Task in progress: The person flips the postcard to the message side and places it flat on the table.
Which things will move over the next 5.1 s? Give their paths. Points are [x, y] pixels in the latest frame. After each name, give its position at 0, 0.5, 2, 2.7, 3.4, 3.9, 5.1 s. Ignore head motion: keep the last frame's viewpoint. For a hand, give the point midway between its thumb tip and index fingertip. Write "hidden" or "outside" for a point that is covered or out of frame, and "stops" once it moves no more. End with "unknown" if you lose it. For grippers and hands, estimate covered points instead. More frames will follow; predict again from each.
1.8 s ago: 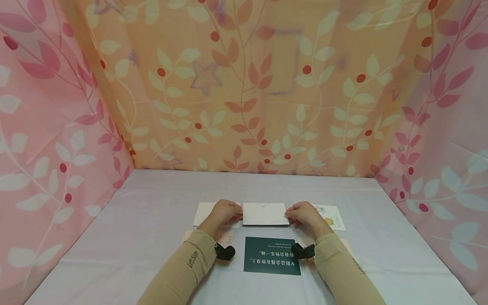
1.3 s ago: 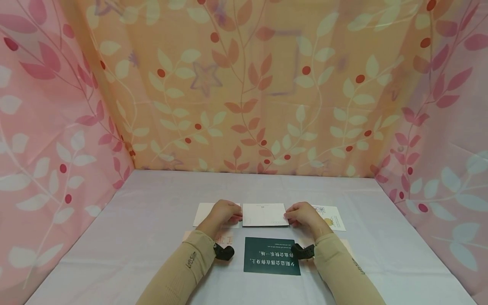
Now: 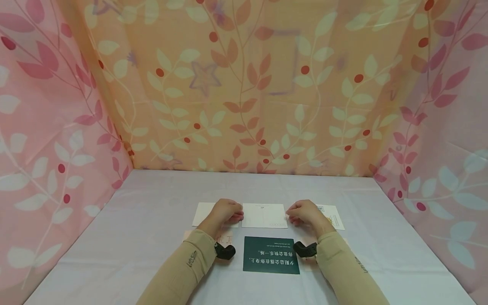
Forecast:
left hand: [241, 210] [251, 207] [285, 208] [293, 211] stops
right hand: [287, 215] [295, 208] [329, 207] [342, 210] [344, 213] stops

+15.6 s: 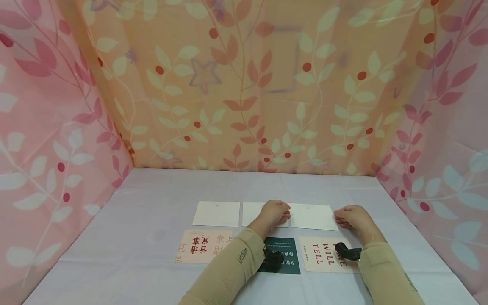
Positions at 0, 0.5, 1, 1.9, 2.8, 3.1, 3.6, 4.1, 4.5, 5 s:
left hand: [289, 209] [288, 209] [288, 209] [289, 212] [293, 231] [295, 233] [295, 233] [289, 226] stops
right hand: [335, 216] [336, 216] [336, 215] [339, 215] [352, 230] [353, 233] [354, 236] stops

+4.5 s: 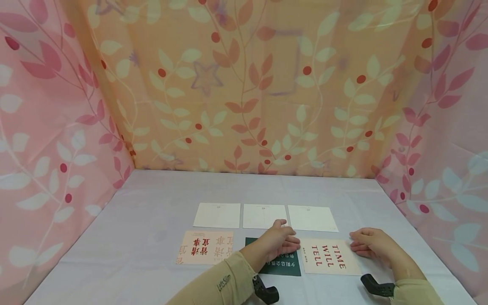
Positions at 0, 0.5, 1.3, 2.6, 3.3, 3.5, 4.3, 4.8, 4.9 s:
left hand: [289, 227] [291, 227] [293, 228] [297, 234] [299, 236] [298, 236] [299, 236] stops

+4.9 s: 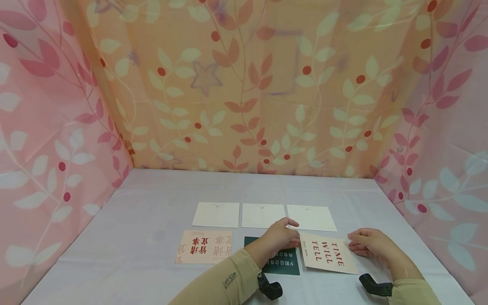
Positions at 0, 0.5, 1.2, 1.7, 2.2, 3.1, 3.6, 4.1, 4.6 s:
cream TIME WILL TELL postcard: [326, 252] [327, 252] [325, 247] [324, 242] [325, 238] [326, 233] [326, 230] [324, 231] [323, 233]

